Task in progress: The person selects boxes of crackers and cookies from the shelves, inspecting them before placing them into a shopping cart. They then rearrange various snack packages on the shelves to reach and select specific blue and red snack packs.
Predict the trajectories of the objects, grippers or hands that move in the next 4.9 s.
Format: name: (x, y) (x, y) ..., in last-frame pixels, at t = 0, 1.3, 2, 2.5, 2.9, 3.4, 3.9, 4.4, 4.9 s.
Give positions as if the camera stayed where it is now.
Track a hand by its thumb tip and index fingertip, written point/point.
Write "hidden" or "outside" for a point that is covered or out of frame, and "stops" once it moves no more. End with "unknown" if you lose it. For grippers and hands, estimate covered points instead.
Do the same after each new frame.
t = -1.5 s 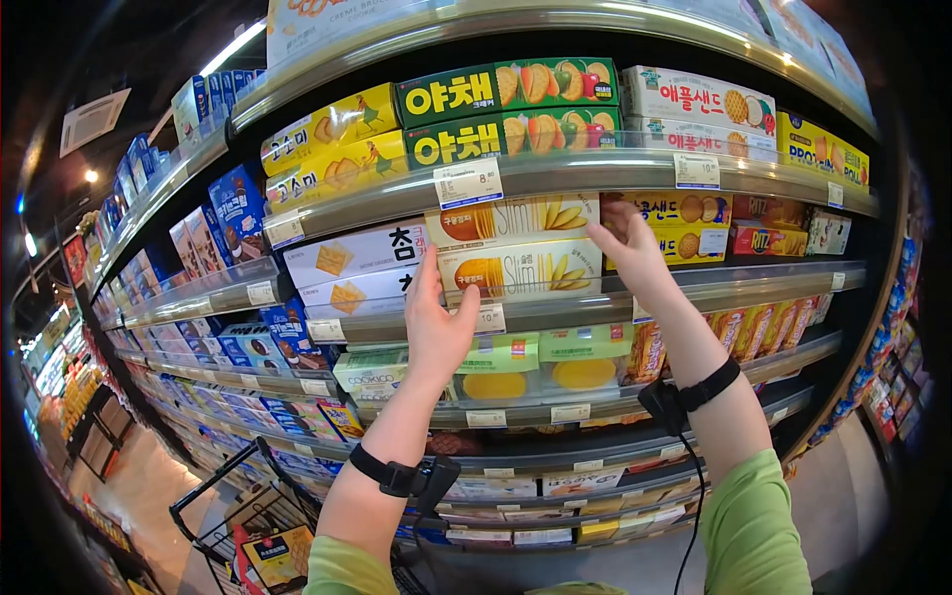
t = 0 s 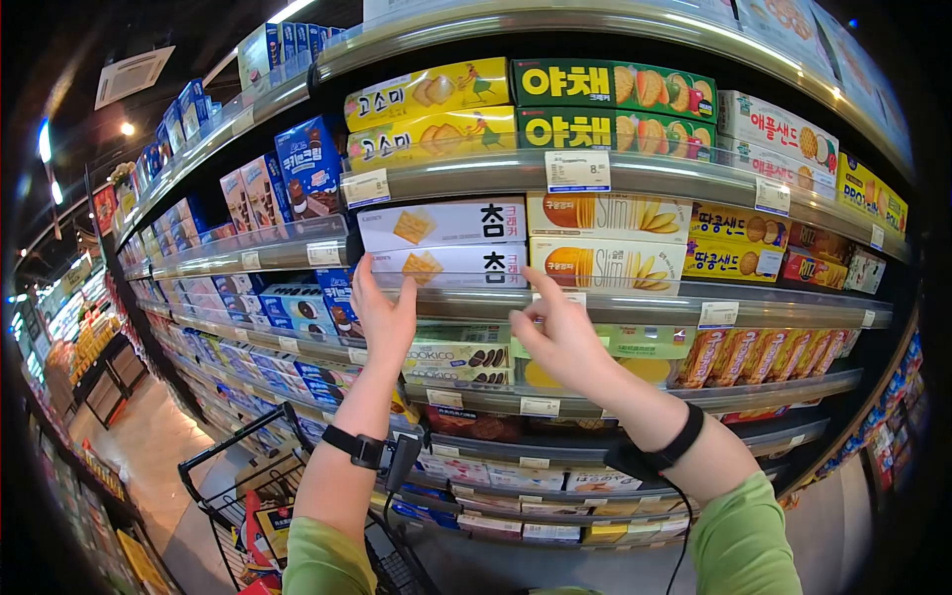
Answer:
black shopping cart: (275, 506) (275, 506) (275, 506) (275, 506) (299, 559) (305, 575) outside (372, 584) (404, 570)
left hand: (405, 281)/(368, 256) (400, 290)/(359, 253) outside/(285, 589) outside outside outside outside outside outside
right hand: (520, 321)/(522, 279) (479, 277)/(530, 238) (427, 537)/(433, 540) outside/(383, 592) outside outside/(403, 587) outside/(453, 588) outside/(537, 579) outside/(574, 593)

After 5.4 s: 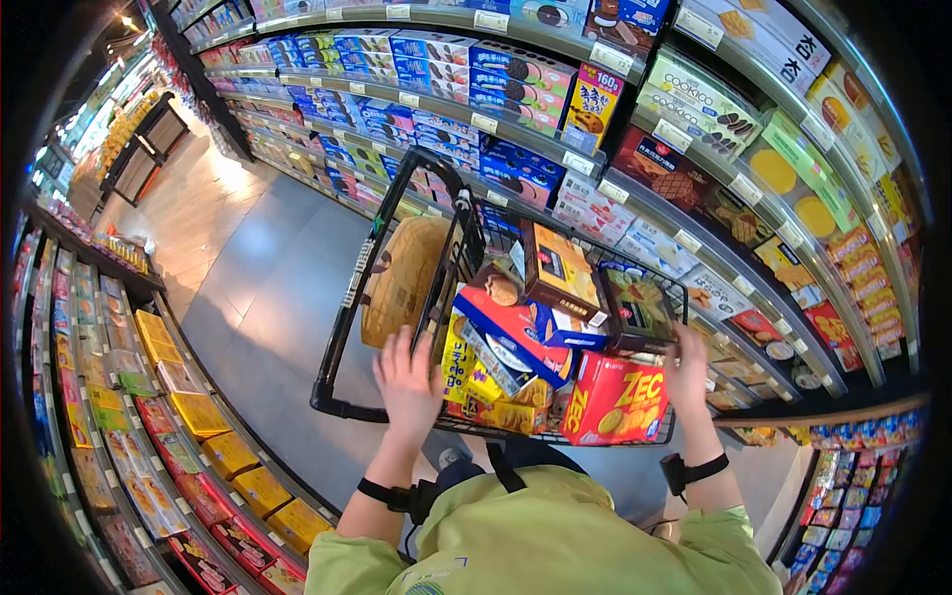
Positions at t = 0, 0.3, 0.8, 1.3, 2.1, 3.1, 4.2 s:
black shopping cart: (521, 320) (521, 310) (445, 349) (326, 450) hidden hidden hidden
left hand: (437, 367)/(424, 334) (426, 369)/(410, 347) (423, 384)/(403, 355) (345, 560)/(329, 547) unknown
right hand: (667, 352)/(675, 323) (551, 321)/(557, 261) (528, 335)/(534, 269) (373, 503)/(347, 473) unknown

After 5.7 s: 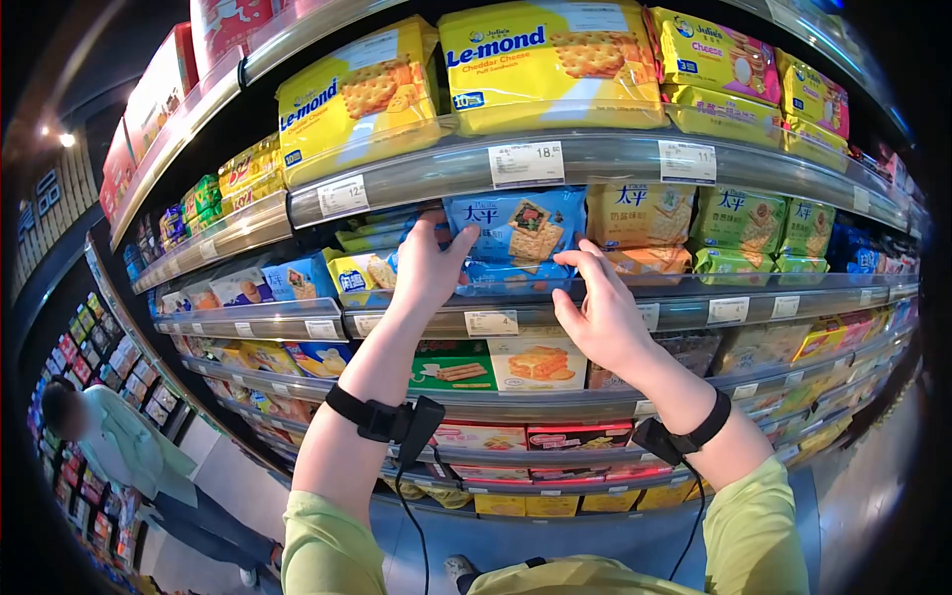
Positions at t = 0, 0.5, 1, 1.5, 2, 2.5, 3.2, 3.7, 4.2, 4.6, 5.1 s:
blue seaweed cracker pack: (516, 229) (516, 237) (508, 263) (398, 383) (349, 366) (344, 323) (344, 319) (357, 306) (349, 314) (365, 326) (360, 324)
yellow and blue biscuit pack: (375, 237) (375, 237) (375, 237) (375, 237) (375, 237) (375, 237) (375, 237) (379, 223) (355, 233) (362, 234) (365, 233)
left hand: (476, 229)/(455, 221) (469, 267)/(445, 257) (445, 286)/(434, 267) (367, 388)/(339, 376) (337, 389)/(310, 358) (317, 345)/(316, 302) (322, 340)/(328, 301) (334, 329)/(337, 295) (335, 335)/(332, 297) (349, 339)/(347, 300) (343, 334)/(344, 300)
right hand: (557, 295)/(566, 260) (569, 291)/(585, 255) (584, 289)/(582, 239) (464, 411)/(449, 368) (394, 396)/(384, 336) (424, 254)/(427, 239) (443, 177)/(455, 146) (461, 185)/(472, 182) (421, 232)/(420, 199) (411, 232)/(420, 189) (420, 236)/(430, 199)

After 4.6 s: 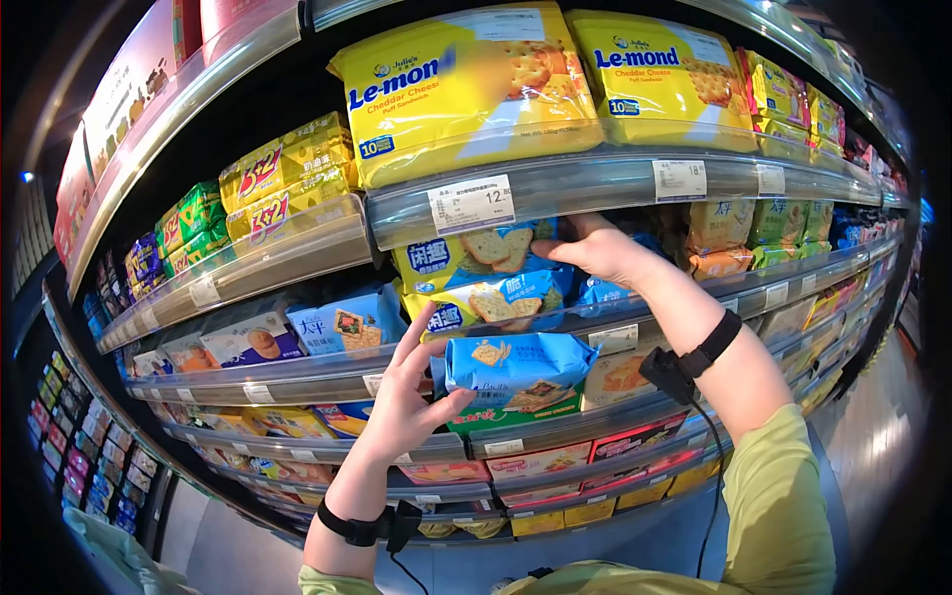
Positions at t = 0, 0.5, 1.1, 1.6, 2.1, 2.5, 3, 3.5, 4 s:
blue seaweed cracker pack: (516, 372) (518, 370) (414, 414) (274, 426) (240, 409) (244, 380) (290, 357) (304, 356) (298, 373)
blue seaweed cracker pack: (345, 324) (345, 324) (345, 324) (345, 324) (328, 327) (277, 302) (298, 306) (309, 305) (311, 317)
left hand: (469, 392)/(454, 343) (467, 387)/(455, 343) (365, 423)/(372, 387) (298, 465)/(290, 444) (275, 437)/(261, 425) (295, 404)/(278, 379) (333, 357)/(314, 325) (334, 353)/(326, 326) (285, 346)/(266, 343)
right hand: (535, 250)/(526, 200) (544, 254)/(534, 212) (472, 420)/(471, 345) (343, 415)/(367, 389) (342, 338)/(324, 312) (296, 336)/(270, 316) (312, 332)/(295, 317) (325, 329)/(313, 314) (329, 319)/(321, 301)

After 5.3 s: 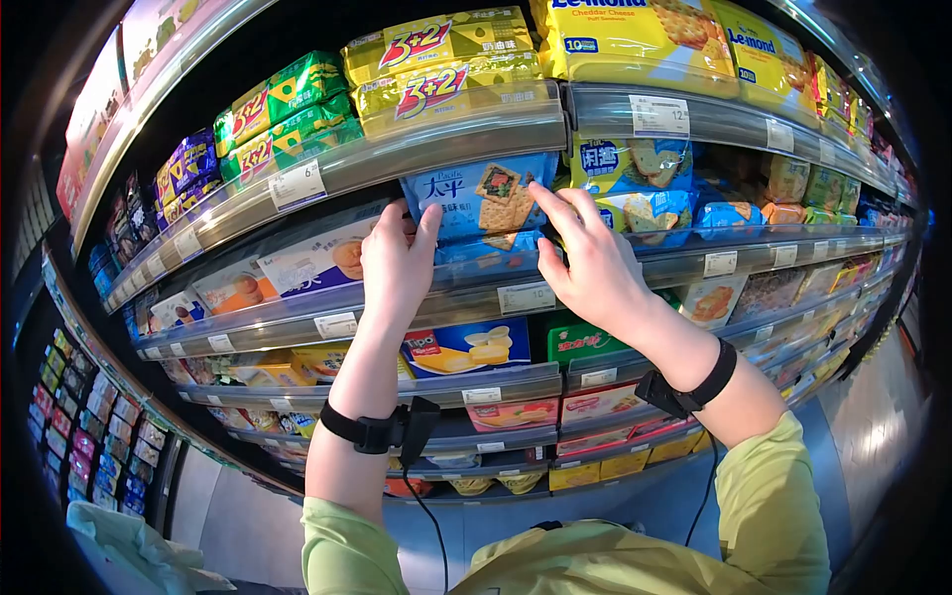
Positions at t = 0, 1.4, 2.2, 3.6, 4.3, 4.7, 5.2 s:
left hand: (436, 210)/(415, 214) (447, 211)/(418, 208) (442, 217)/(416, 227) (401, 95)/(394, 67) (401, 159)/(380, 114) (445, 242)/(399, 208) (440, 227)/(408, 192)
right hand: (545, 245)/(538, 191) (548, 262)/(546, 194) (551, 253)/(548, 195) (456, 13)/(468, 13) (499, 32)/(504, 9) (538, 264)/(533, 214) (538, 246)/(534, 195)

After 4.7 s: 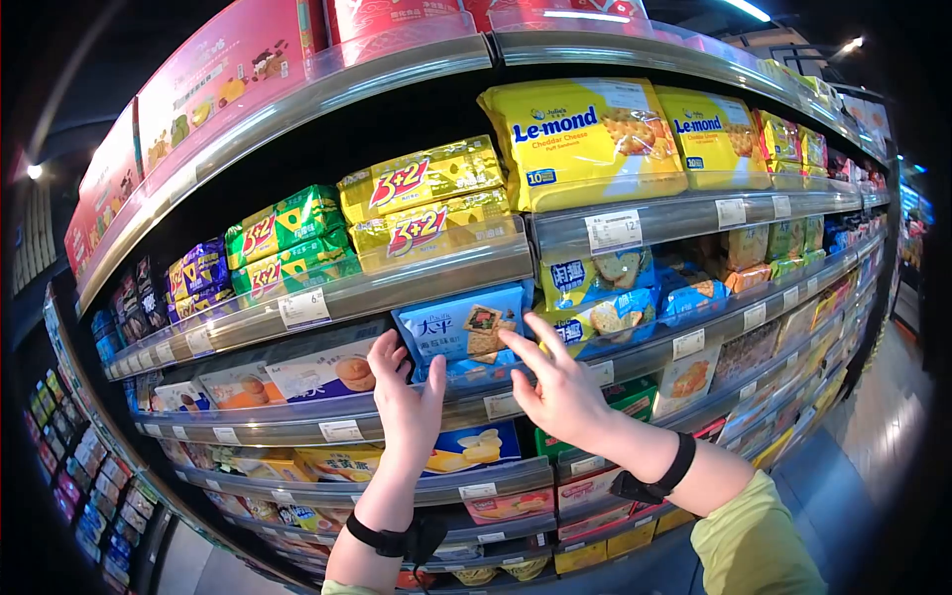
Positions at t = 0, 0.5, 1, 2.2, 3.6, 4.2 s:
blue soda cracker pack: hidden hidden hidden hidden (653, 272) (684, 265)
left hand: (435, 361)/(394, 333) (430, 347)/(401, 317) (439, 353)/(404, 314) (519, 367)/(508, 345) (684, 286)/(678, 287) (696, 290)/(692, 272)
right hand: (515, 377)/(508, 335) (515, 360)/(509, 316) (510, 370)/(508, 320) (606, 380)/(596, 339) (665, 240)/(657, 235) (710, 264)/(702, 255)

